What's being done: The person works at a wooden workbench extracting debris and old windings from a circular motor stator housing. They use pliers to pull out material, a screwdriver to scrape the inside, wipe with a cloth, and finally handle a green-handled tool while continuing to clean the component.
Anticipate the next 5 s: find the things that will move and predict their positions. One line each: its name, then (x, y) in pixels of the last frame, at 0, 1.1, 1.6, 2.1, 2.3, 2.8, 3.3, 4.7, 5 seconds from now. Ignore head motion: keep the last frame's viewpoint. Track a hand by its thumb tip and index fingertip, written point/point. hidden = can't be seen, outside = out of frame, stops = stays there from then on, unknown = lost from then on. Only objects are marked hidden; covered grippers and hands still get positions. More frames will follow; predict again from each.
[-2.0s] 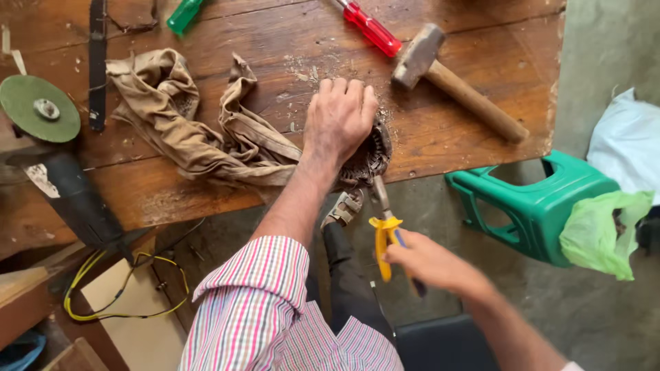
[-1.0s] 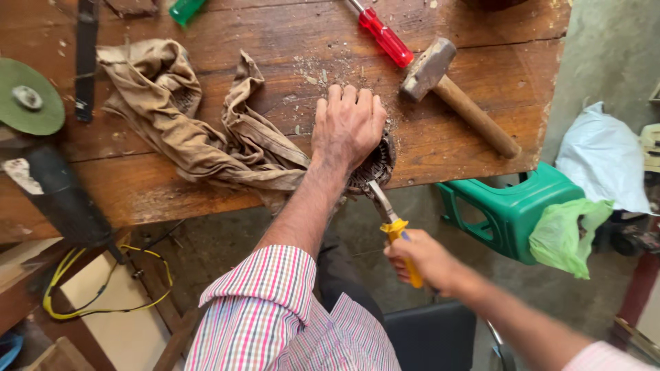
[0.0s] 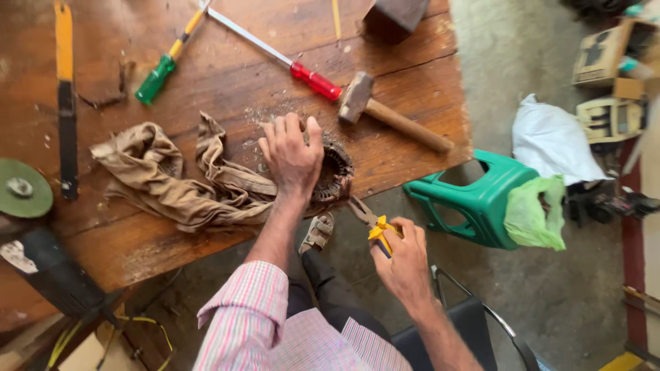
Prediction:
yellow-handled pliers: (378, 228) (390, 265) (408, 260) (364, 223) (352, 212) (331, 210) (346, 213) (343, 232) (351, 224)
round motor stator: (329, 172) (343, 176) (332, 173) (342, 169) (324, 175) (336, 161) (331, 165) (327, 162) (327, 160)
left hand: (311, 119)/(301, 127) (330, 180)/(326, 172) (315, 174)/(319, 171) (358, 134)/(342, 114) (360, 122)/(346, 88) (352, 120)/(337, 119) (351, 122)/(336, 121) (307, 197)/(317, 172) (305, 191)/(313, 164)
right hand: (375, 248)/(381, 234) (345, 274)/(320, 241) (348, 234)/(319, 221) (336, 171)/(330, 166) (328, 199)/(330, 191) (317, 226)/(327, 215) (348, 240)/(313, 242) (319, 236)/(323, 248) (323, 220)/(334, 219)

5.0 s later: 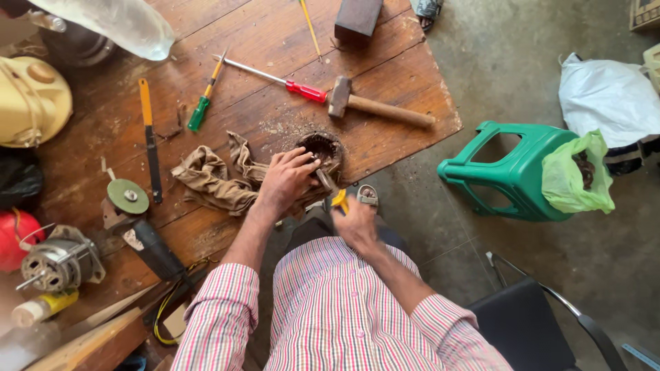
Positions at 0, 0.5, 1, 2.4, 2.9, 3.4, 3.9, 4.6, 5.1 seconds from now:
yellow-handled pliers: (337, 197) (361, 196) (354, 177) (391, 128) stops
bundle of copper windings: hidden hidden (328, 134) (295, 195) (272, 163) (266, 189) (264, 167) (278, 191) (402, 23)
left hand: (315, 183)/(318, 161) (325, 177)/(330, 156) (315, 163)/(309, 150) (302, 202)/(310, 199) (286, 182)/(248, 136) (267, 182)/(250, 190) (264, 188)/(218, 154) (268, 197)/(255, 203) (187, 150)/(158, 136)
right hand: (334, 205)/(346, 204) (360, 217)/(365, 220) (343, 196)/(349, 187) (306, 193)/(302, 182) (294, 145)/(298, 159) (286, 181)/(282, 176) (287, 168)/(283, 157) (299, 186)/(292, 177) (395, 56)/(396, 50)

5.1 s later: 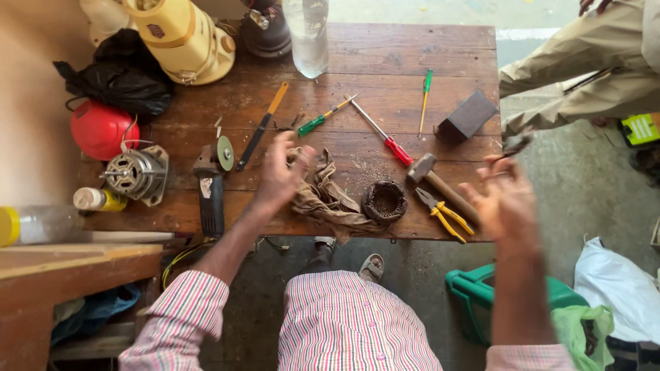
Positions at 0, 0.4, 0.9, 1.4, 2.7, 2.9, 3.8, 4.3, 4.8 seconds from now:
brown cloth rag: (322, 196) (322, 196) (322, 196) (322, 196) hidden hidden (318, 180) (337, 175) (349, 200)
bundle of copper windings: (513, 147) (398, 209) (417, 233) (416, 184) (642, 367) (656, 355) hidden hidden hidden
small bent wire scrap: (289, 125) (289, 125) (276, 122) (404, 161) hidden hidden hidden hidden hidden
left hand: (313, 149)/(292, 129) (279, 125)/(265, 117) (280, 122)/(277, 119) (395, 168)/(398, 162) (389, 285)/(382, 272) (404, 268)/(396, 257) (310, 174)/(293, 170) (331, 199)/(353, 191) (321, 191)/(343, 205)
right hand: (496, 165)/(499, 162) (404, 231)/(402, 229) (415, 253)/(417, 250) (412, 201)/(420, 192) (623, 361)/(638, 366) (595, 353)/(603, 354) (526, 201)/(549, 182) (346, 181)/(347, 176) (349, 247)/(345, 231)

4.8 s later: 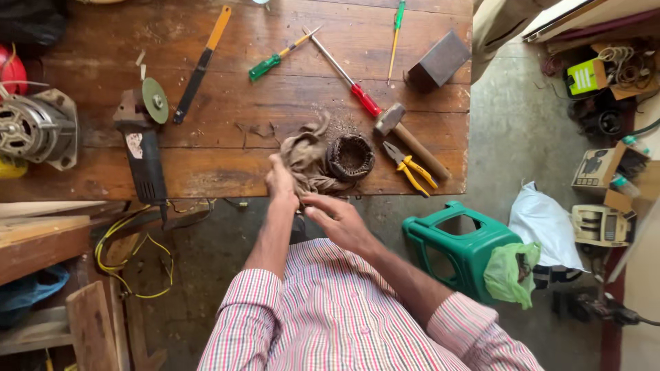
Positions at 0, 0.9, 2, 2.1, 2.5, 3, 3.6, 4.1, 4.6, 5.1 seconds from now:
round motor stator: (351, 157) (351, 157) (373, 117) (370, 113) (341, 133) (339, 140) (339, 140) (343, 142) (342, 142) (316, 94)
brown cloth rag: (305, 160) (272, 160) (264, 145) (250, 134) (196, 102) (201, 116) stops
left hand: (274, 149)/(299, 163) (298, 175)/(270, 154) (231, 167)/(225, 148) (217, 150)/(207, 133) (177, 81)/(144, 67) (159, 156)/(112, 149) (368, 170)/(386, 178) (333, 139)/(315, 127) (333, 138)/(316, 144) (312, 97)/(316, 117)
right hand: (306, 212)/(302, 194) (371, 206)/(381, 182) (383, 101)/(376, 107) (369, 105)/(380, 98) (325, 150)/(355, 109) (439, 124)/(487, 99) (422, 212)/(420, 174) (399, 284)/(423, 273) (477, 206)/(524, 199) (471, 194)/(490, 175)

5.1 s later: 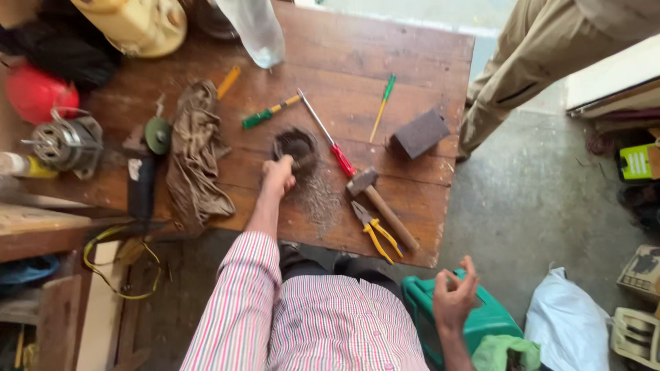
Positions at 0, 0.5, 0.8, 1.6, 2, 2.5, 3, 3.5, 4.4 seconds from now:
yellow-handled pliers: (372, 227) (372, 227) (372, 227) (372, 227) (372, 227) (383, 210) (394, 201) stops
brown cloth rag: (198, 155) (198, 155) (197, 137) (304, 263) (279, 265) (275, 355) (310, 337) (326, 255) (322, 200)
wooden-handled hammer: (379, 204) (379, 204) (379, 204) (379, 204) (379, 204) (382, 192) (389, 183) stops
left hand: (292, 153)/(293, 171) (246, 136)/(237, 153) (169, 157)/(170, 155) (281, 279)/(294, 274) (256, 258)/(262, 248) (247, 359)/(251, 339) (284, 337)/(294, 322) (312, 342)/(315, 321) outside
right hand: (443, 274)/(467, 259) (450, 287)/(478, 276) (403, 289)/(429, 277) (310, 262)/(312, 253) (317, 256)/(321, 240) (382, 217)/(378, 194) (369, 251)/(364, 221) (329, 248)/(330, 230) (310, 214)/(305, 194)

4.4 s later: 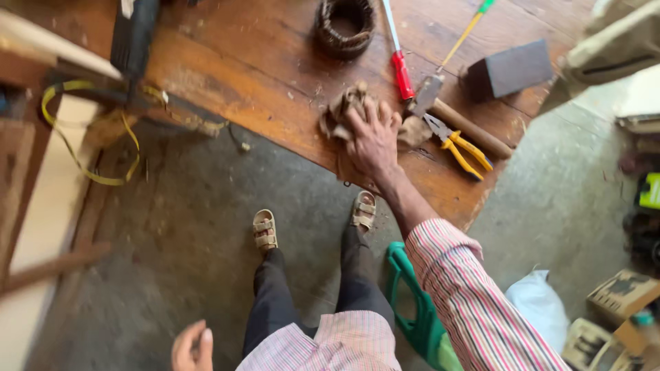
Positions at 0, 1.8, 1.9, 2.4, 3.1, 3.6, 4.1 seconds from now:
brown cloth rag: (361, 122) (370, 269) (386, 310) (430, 229) (326, 103) outside outside
left hand: (207, 318)/(204, 309) (153, 250)/(151, 241) (157, 242)/(154, 232) (320, 202)/(325, 168) (293, 142)/(295, 122) (263, 5)/outside (343, 24)/(332, 15)
right hand: (344, 133)/(346, 107) (376, 255)/(385, 244) (396, 294)/(407, 285) (452, 233)/(447, 206) (339, 96)/(319, 89) (338, 141)/(338, 137) (332, 223)/(333, 221)

